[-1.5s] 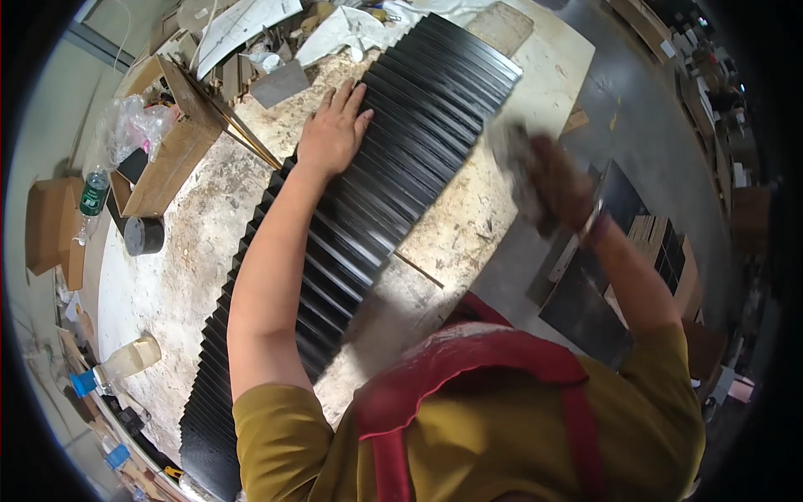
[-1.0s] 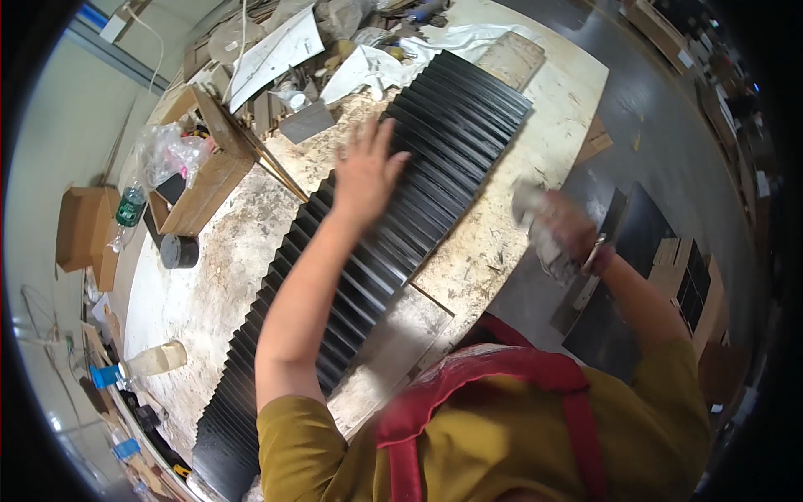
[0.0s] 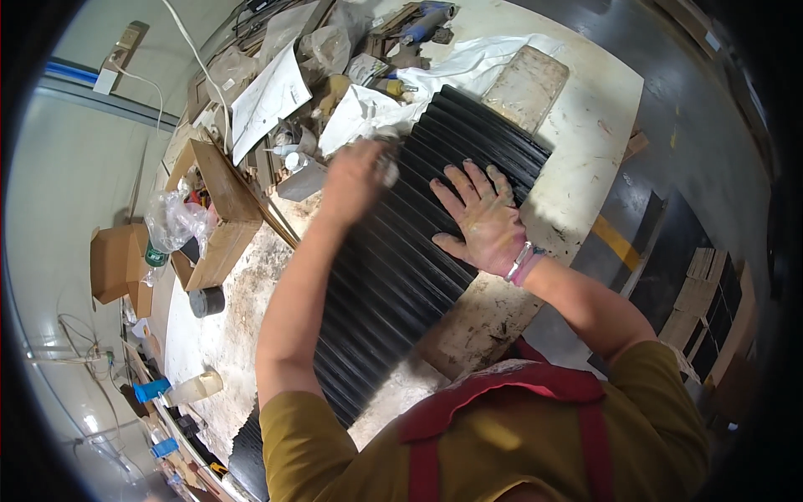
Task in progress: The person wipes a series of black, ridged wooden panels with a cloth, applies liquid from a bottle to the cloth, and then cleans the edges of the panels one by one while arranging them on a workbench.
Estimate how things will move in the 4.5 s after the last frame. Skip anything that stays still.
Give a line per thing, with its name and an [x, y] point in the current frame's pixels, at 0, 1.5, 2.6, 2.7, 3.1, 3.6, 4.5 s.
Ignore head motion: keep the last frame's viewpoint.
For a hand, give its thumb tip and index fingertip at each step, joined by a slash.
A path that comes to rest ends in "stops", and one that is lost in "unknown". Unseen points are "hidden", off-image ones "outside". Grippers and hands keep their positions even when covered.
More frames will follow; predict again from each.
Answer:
dirty grey cloth: [380, 161] [571, 200] [491, 114] [506, 109] [523, 55] [474, 51] [466, 92]
left hand: [384, 168]/[385, 147] [432, 118]/[428, 92] [419, 110]/[417, 92] [424, 109]/[423, 91] [430, 109]/[431, 88] [495, 97]/[489, 68] [440, 77]/[429, 60]
right hand: [441, 235]/[441, 181] [565, 223]/[553, 206] [508, 145]/[504, 133] [519, 150]/[514, 140] [530, 60]/[528, 40] [521, 171]/[548, 127] [516, 150]/[552, 96]

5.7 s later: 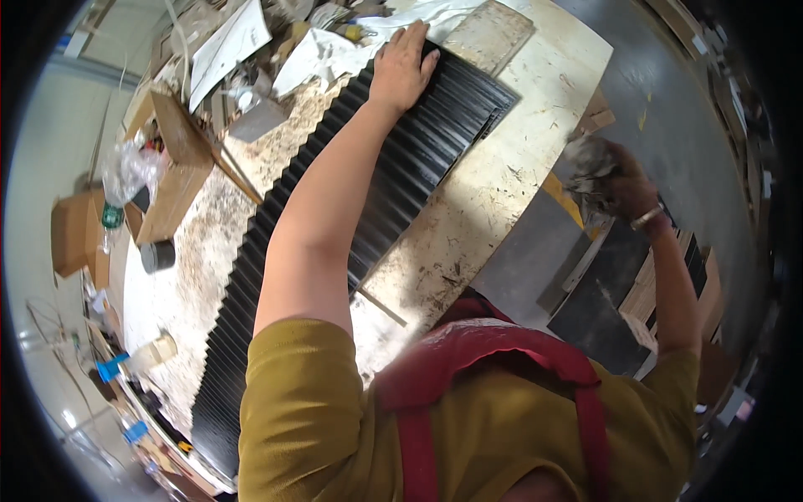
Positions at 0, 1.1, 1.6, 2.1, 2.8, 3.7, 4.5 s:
dirty grey cloth: [590, 176] [368, 211] [436, 143] [476, 186] [479, 160] [208, 418] [216, 467]
left hand: [439, 55]/[427, 27] [312, 230]/[291, 205] [319, 230]/[300, 208] [352, 272]/[339, 237] [364, 264]/[347, 229] [243, 437]/[225, 436] [232, 458]/[224, 463]
right hand: [600, 184]/[595, 148] [428, 204]/[382, 182] [456, 159]/[448, 131] [514, 183]/[495, 163] [513, 150]/[492, 141] [222, 416]/[210, 420] [217, 456]/[212, 464]

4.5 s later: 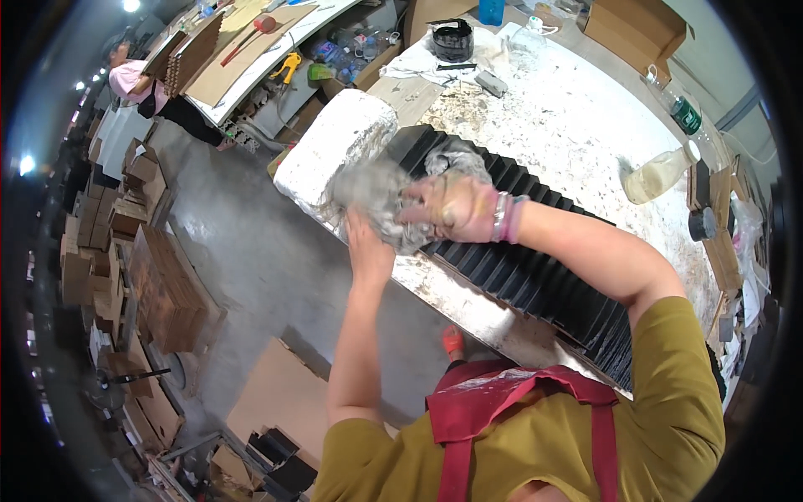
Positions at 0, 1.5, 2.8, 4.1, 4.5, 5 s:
dirty grey cloth: [391, 198] [669, 344] [748, 196] [647, 214] [647, 219] [640, 212]
clear bottle of yellowish liquid: [659, 174] [659, 174] [659, 174] [644, 121] [641, 115] [615, 127]
left hand: [389, 222]/[367, 199] [661, 326]/[657, 322] [633, 178]/[629, 151] [643, 127]/[669, 150] [636, 120]/[661, 145] [615, 132]/[645, 145]
right hand: [437, 215]/[412, 196] [709, 355]/[703, 334] [744, 213]/[751, 192] [670, 221]/[664, 196] [667, 233]/[667, 211] [655, 220]/[650, 200]

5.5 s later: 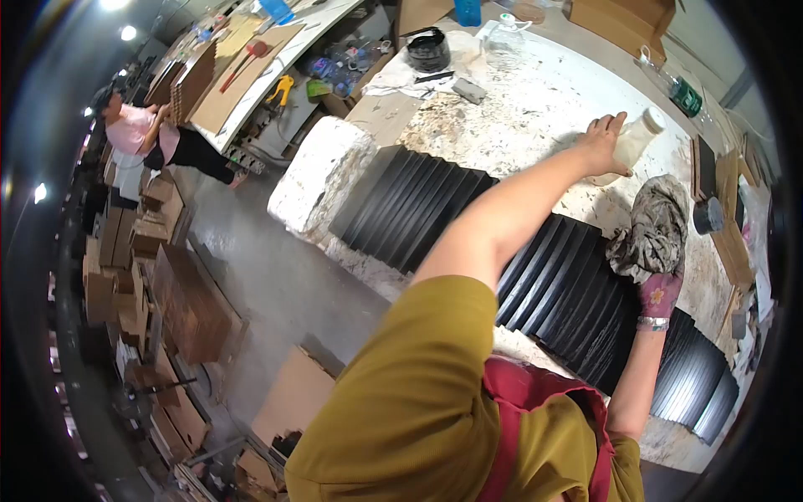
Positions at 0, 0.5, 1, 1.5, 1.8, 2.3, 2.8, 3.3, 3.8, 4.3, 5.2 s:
dirty grey cloth: [652, 228] [691, 211] [529, 120] [449, 125] [333, 180] [370, 140] [367, 128] [333, 208] [340, 168] [353, 154] [322, 230]
clear bottle of yellowish liquid: [626, 147] [610, 144] stops
bunch of black wooden panels: [373, 196] [373, 196] [381, 190] [368, 185] [374, 187] [370, 195] [369, 191] [372, 180] [368, 190] [373, 189] [363, 178]
left hand: [623, 174]/[614, 113] [367, 253]/[335, 197] [363, 245]/[349, 203] [369, 227]/[334, 210] [369, 234]/[337, 216] [372, 237]/[343, 217] [369, 231]/[342, 211] [374, 231]/[348, 212] [374, 228]/[347, 210] [374, 228]/[341, 214] [368, 232]/[349, 215]
right hand: [679, 258]/[666, 232] [718, 238]/[706, 206] [573, 106]/[539, 89] [478, 94]/[455, 94] [342, 188]/[334, 170] [377, 156]/[365, 147] [368, 151]/[364, 143] [344, 222]/[333, 212] [354, 192]/[346, 184] [358, 178]/[347, 174] [337, 246]/[323, 241]

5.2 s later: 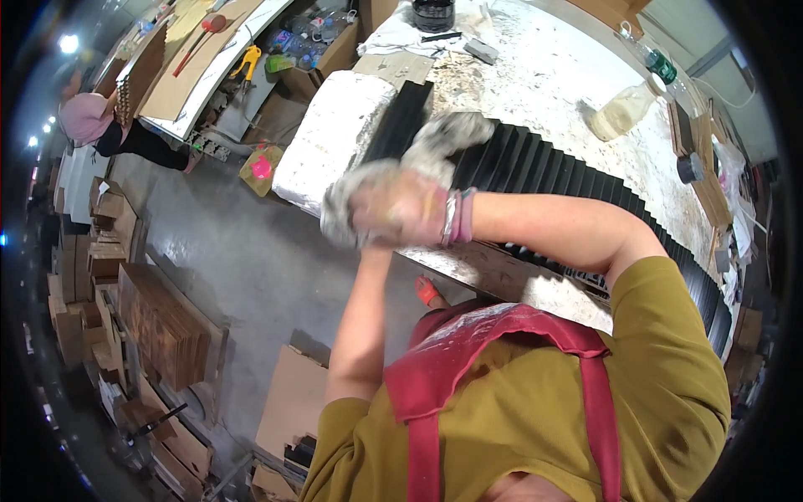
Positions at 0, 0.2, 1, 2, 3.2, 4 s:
dirty grey cloth: [374, 195] [438, 132] [530, 126] [431, 176] [462, 110] [605, 172]
bunch of black wooden panels: [390, 141] [405, 141] stops
bunch of black wooden panels: [444, 145] [444, 145] [470, 163] [458, 151] [451, 165] [442, 150]
left hand: [396, 200]/[374, 183] [405, 204]/[367, 179] [439, 220]/[418, 182] [444, 222]/[417, 193] [446, 216]/[421, 189] [474, 238]/[468, 193]
right hand: [393, 213]/[377, 207] [469, 143]/[454, 119] [544, 139]/[541, 114] [447, 178]/[440, 177] [482, 125]/[470, 116] [615, 160]/[612, 145]

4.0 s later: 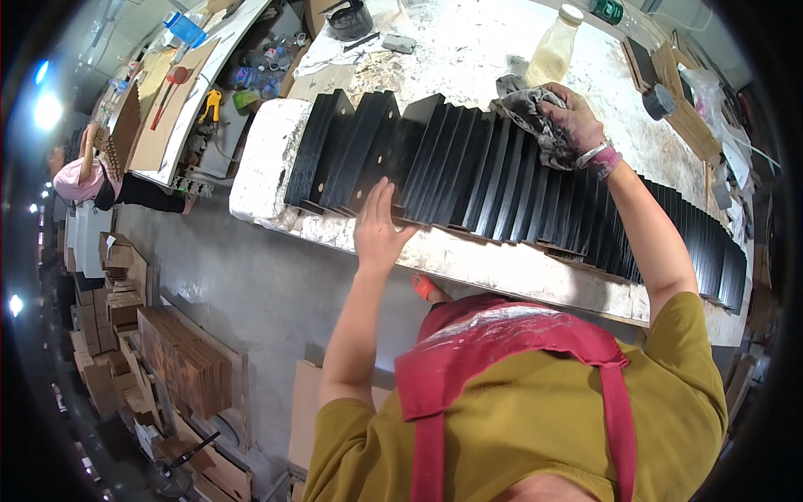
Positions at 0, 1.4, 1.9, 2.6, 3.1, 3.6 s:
dirty grey cloth: [533, 119] [389, 141] [379, 132] [363, 170] [373, 151] [375, 135]
bunch of black wooden panels: [424, 161] [405, 162] [399, 165] [397, 162] [397, 158] [391, 166]
left hand: [414, 225]/[388, 183] [415, 218]/[382, 194] [412, 213]/[372, 195] [418, 209]/[383, 186] [412, 213]/[377, 190] [409, 212]/[365, 196]
right hand: [537, 103]/[534, 89] [392, 172]/[380, 170] [398, 155]/[386, 151] [380, 176]/[372, 176] [378, 187]/[362, 184] [396, 144]/[382, 138]

